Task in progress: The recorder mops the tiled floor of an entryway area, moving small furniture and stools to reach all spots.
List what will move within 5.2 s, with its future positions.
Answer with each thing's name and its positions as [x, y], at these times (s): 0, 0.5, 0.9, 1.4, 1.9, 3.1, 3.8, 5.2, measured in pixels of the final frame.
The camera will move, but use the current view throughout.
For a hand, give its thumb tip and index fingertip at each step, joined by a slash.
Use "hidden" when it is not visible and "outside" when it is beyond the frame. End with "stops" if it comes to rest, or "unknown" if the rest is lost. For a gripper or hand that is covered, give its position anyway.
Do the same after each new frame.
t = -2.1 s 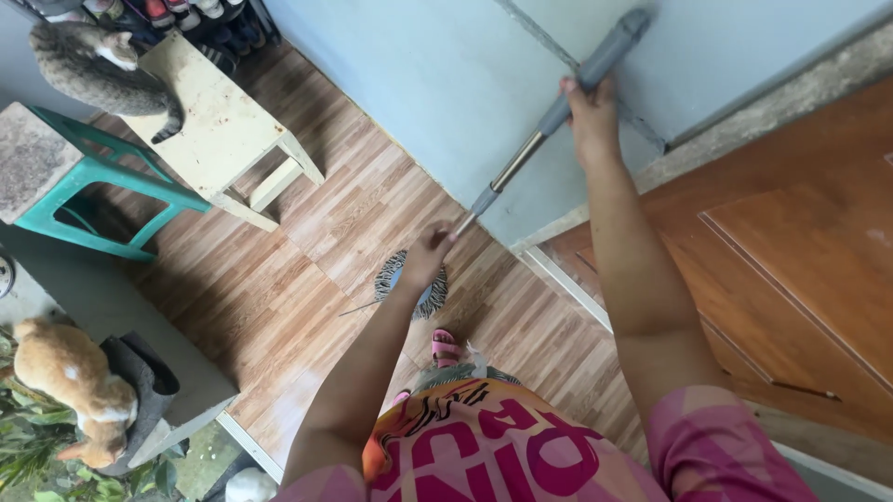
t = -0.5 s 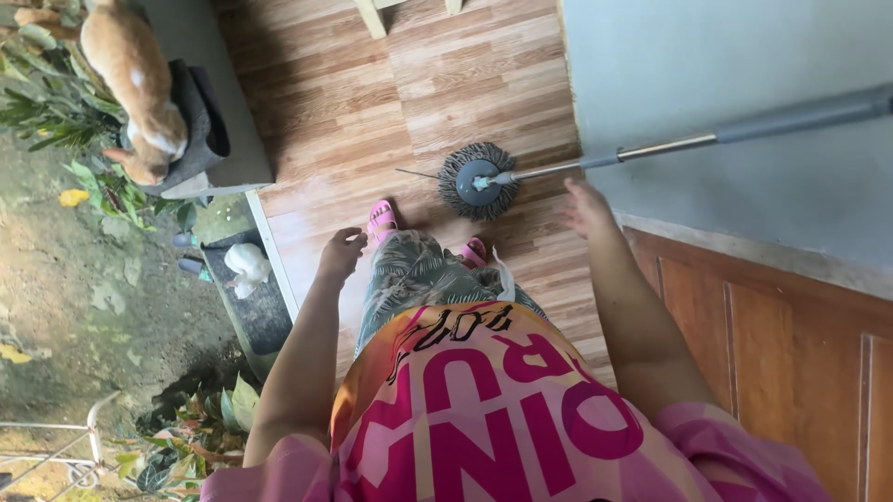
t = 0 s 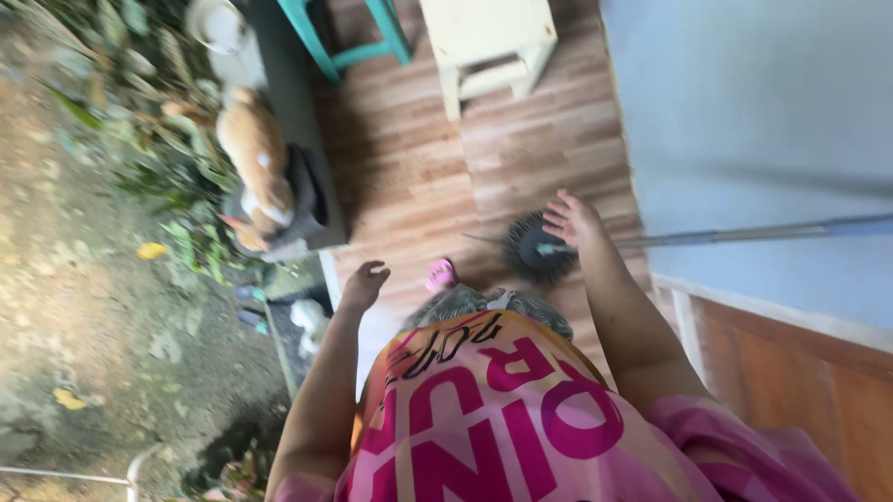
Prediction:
small cream wooden table: [488, 35] [488, 35] [488, 35] [488, 35] [488, 35] outside outside [622, 44]
left hand: [389, 270]/[381, 262] [364, 188]/[357, 183] [400, 87]/[394, 84] outside outside outside outside outside
right hand: [562, 192]/[559, 193] [554, 157]/[548, 161] [542, 67]/[535, 71] outside/[521, 3] outside outside outside outside/[709, 8]

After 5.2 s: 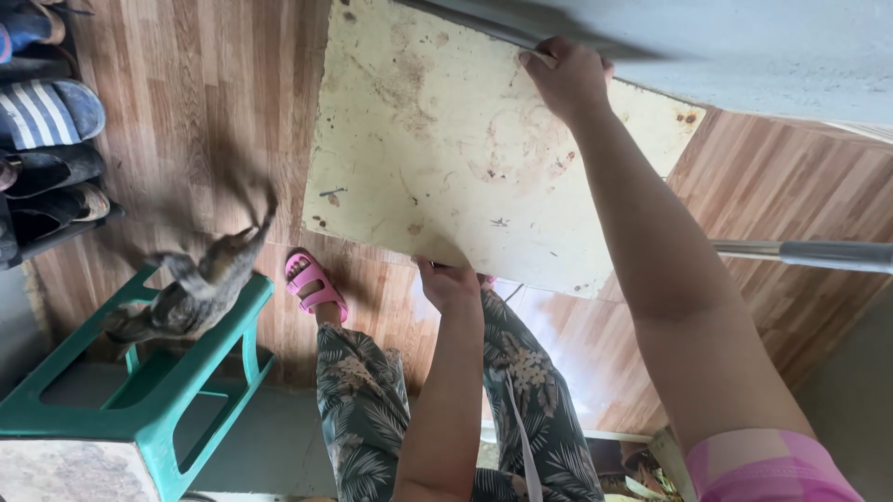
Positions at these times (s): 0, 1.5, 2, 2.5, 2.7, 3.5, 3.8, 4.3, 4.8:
small cream wooden table: [488, 153] [512, 50] stops
teal plastic stool with worn top: [119, 432] [119, 432] [119, 432] outside outside outside outside hidden outside
left hand: [416, 258]/[425, 236] [386, 232]/[356, 220] outside outside outside outside outside outside outside/[179, 495]
right hand: [522, 57]/[533, 60] [672, 167]/[709, 137] outside/[246, 489] outside outside outside outside outside [108, 423]/[118, 382]

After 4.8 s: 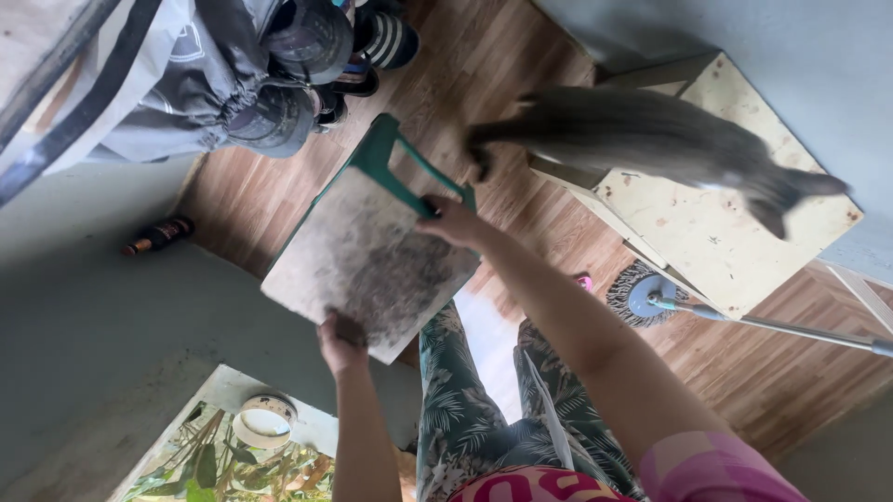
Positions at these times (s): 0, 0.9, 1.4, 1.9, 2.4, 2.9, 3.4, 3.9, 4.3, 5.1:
spin mop with grey handle: [709, 312] [709, 312] [709, 312] [709, 312] [765, 413] [796, 466] [690, 488] [609, 480] [606, 476] [479, 428]
teal plastic stool with worn top: [374, 254] [551, 54] outside stops
left hand: [329, 316]/[327, 308] [506, 88]/[479, 96] [494, 117]/[470, 122] [538, 365]/[544, 345] [614, 402]/[621, 381] [673, 426]/[687, 387] [640, 434]/[689, 414] [526, 462]/[535, 462] [622, 425]/[617, 406] [551, 393]/[549, 396]

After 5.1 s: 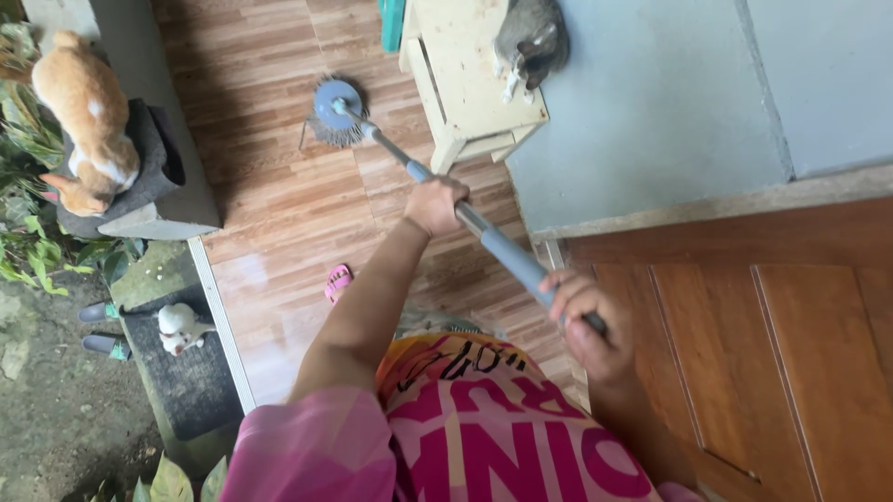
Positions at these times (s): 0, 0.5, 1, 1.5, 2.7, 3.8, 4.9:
spin mop with grey handle: [419, 172] [432, 181] [433, 170] [402, 88] [413, 183] [416, 56] [417, 15]
left hand: [467, 209]/[463, 213] [476, 219]/[476, 215] [464, 218]/[474, 204] [403, 275]/[380, 237] [476, 271]/[472, 266] [435, 159]/[441, 151] [426, 117]/[429, 111]
right hand: [574, 322]/[570, 324] [599, 333]/[576, 340] [530, 307]/[506, 282] [478, 163]/[462, 160] [511, 322]/[467, 296] [447, 187]/[450, 168] [430, 143]/[438, 127]

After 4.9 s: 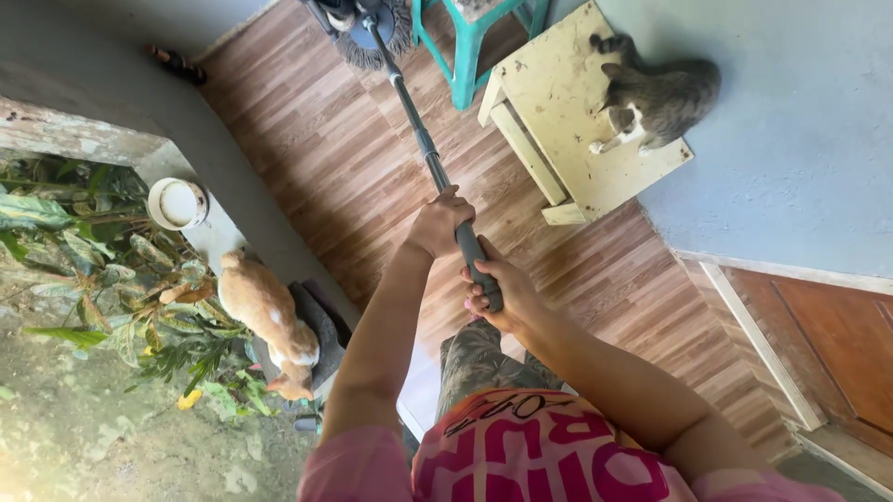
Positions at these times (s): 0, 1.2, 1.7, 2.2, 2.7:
spin mop with grey handle: [426, 144] [450, 223] [489, 260] [468, 194] [448, 146]
left hand: [468, 232]/[468, 226] [500, 305]/[506, 297] [559, 339]/[556, 333] [524, 266]/[525, 257] [496, 236]/[494, 234]
right hand: [481, 265]/[482, 239] [531, 336]/[520, 311] [602, 397]/[568, 356] [554, 303]/[533, 269] [518, 275]/[509, 247]

